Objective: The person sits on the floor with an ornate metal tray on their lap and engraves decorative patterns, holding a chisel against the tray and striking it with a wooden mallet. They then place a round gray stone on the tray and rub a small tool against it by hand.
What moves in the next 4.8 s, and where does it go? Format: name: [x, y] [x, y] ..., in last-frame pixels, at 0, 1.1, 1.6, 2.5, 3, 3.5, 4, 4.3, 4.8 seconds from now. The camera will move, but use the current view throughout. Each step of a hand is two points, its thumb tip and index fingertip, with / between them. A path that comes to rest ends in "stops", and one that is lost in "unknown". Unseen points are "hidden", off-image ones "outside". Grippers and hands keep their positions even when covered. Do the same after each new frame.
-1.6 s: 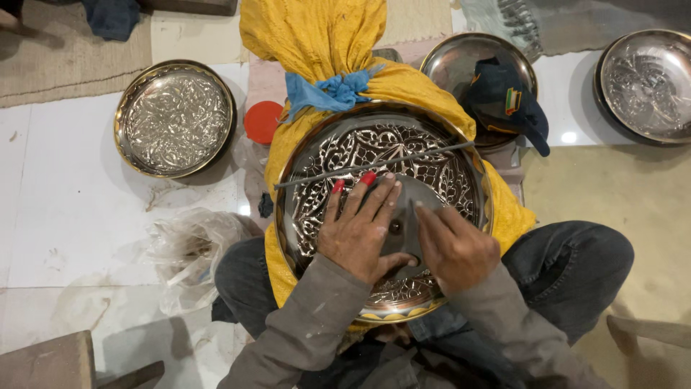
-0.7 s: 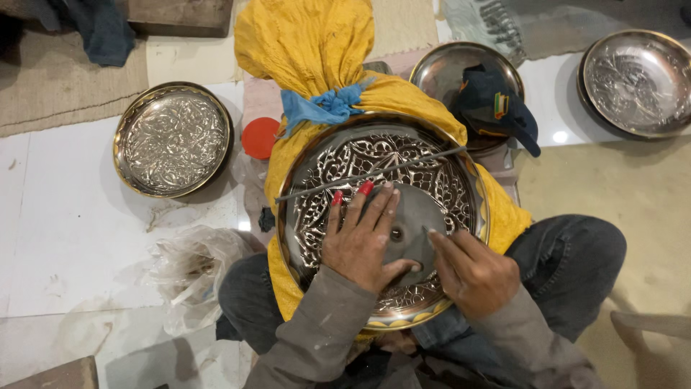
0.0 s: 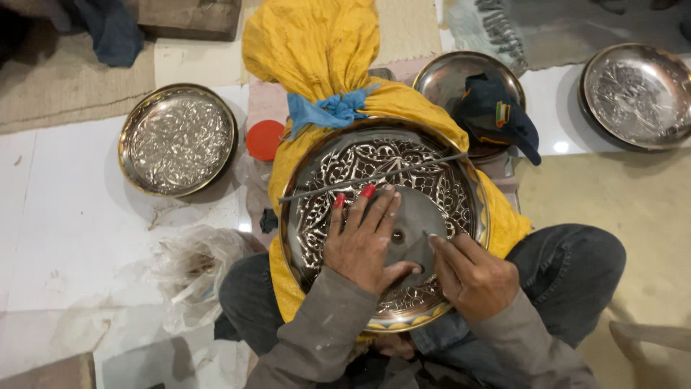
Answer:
small thin metal chisel: [431, 238] [422, 222] [420, 216] [419, 216] [422, 220] [424, 223] [417, 212] [413, 205] [429, 230]
right hand: [433, 240]/[427, 222] [429, 236]/[425, 219] stops

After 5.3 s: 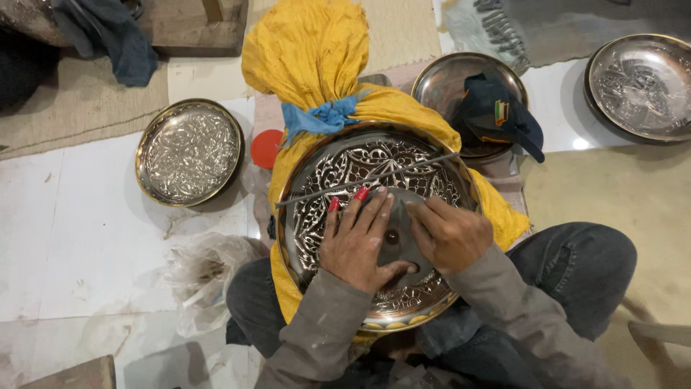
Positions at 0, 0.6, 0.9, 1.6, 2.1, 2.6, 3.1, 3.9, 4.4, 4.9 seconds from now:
small thin metal chisel: [410, 207] [415, 214] [422, 226] [415, 217] [422, 224] [423, 223] [415, 213] [432, 232] [411, 210] [432, 235]

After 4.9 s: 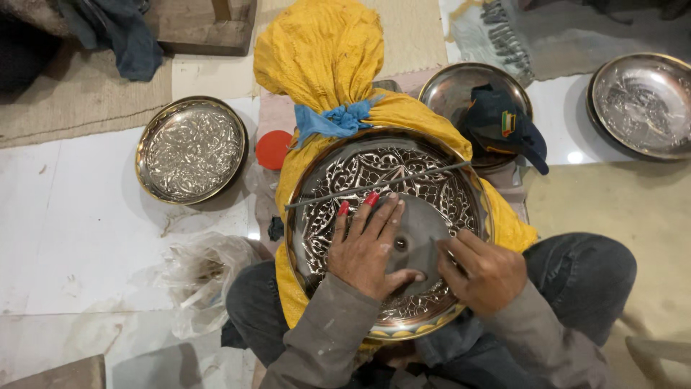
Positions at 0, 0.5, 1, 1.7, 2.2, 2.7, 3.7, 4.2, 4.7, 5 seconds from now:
small thin metal chisel: [437, 243] [421, 221] [433, 236] [431, 232] [441, 250] [427, 255] [425, 251] [435, 228] stops
left hand: [421, 281]/[400, 201] [419, 281]/[397, 202] [421, 281]/[399, 201] [420, 280]/[398, 200] [452, 275]/[435, 231] [433, 259]/[427, 247] [426, 258]/[428, 244] [411, 265]/[392, 198] [411, 271]/[391, 201] [412, 271]/[391, 200]
right hand: [432, 244]/[433, 233] [426, 242]/[430, 231] [431, 242]/[434, 231] [428, 237]/[433, 229] [453, 259]/[447, 246] [439, 262]/[428, 256] [438, 262]/[434, 250] [440, 230]/[438, 220] [439, 233]/[437, 222] [436, 235]/[434, 222]

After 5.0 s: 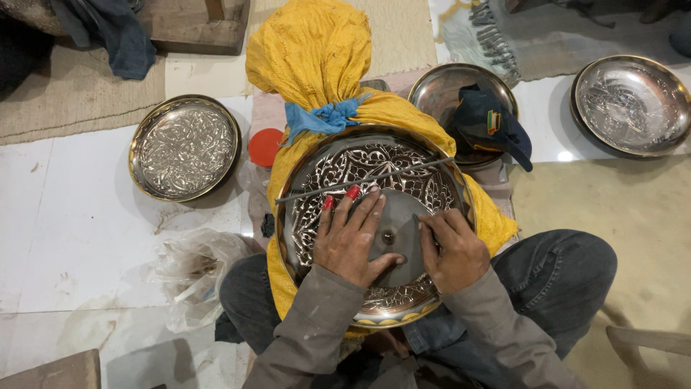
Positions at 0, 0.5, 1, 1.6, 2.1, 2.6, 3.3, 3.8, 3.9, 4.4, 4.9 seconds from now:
small thin metal chisel: [421, 221] [414, 209] [433, 242] [425, 223] [430, 232] [420, 217] [420, 221] [434, 242] [414, 215] [428, 236] [417, 223]

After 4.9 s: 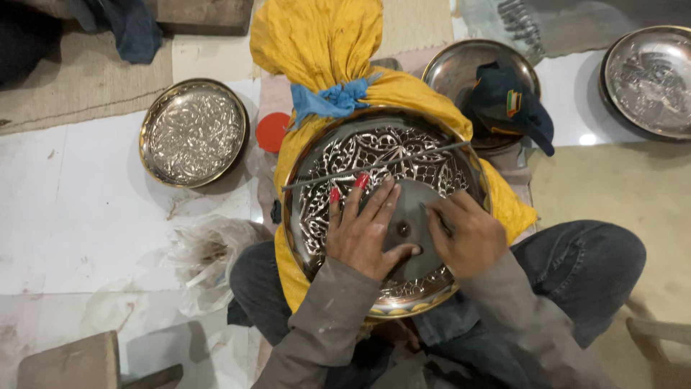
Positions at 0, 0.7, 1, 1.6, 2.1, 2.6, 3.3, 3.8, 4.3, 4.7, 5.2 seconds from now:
small thin metal chisel: [429, 210] [425, 206] [441, 221] [442, 227] [425, 199] [439, 219] [438, 221] [429, 206] [436, 212] [444, 229] [425, 197]

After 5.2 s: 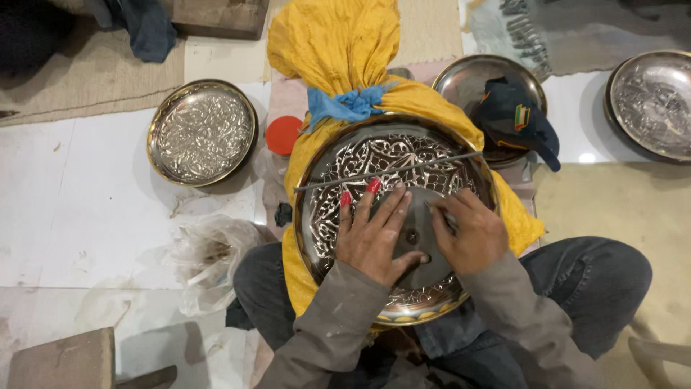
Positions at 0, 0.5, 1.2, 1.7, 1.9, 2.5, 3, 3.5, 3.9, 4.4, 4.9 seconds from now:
small thin metal chisel: [433, 206] [446, 229] [445, 232] [441, 223] [445, 233] [429, 208] [450, 240] [429, 204] [430, 207] [449, 238] [426, 204]

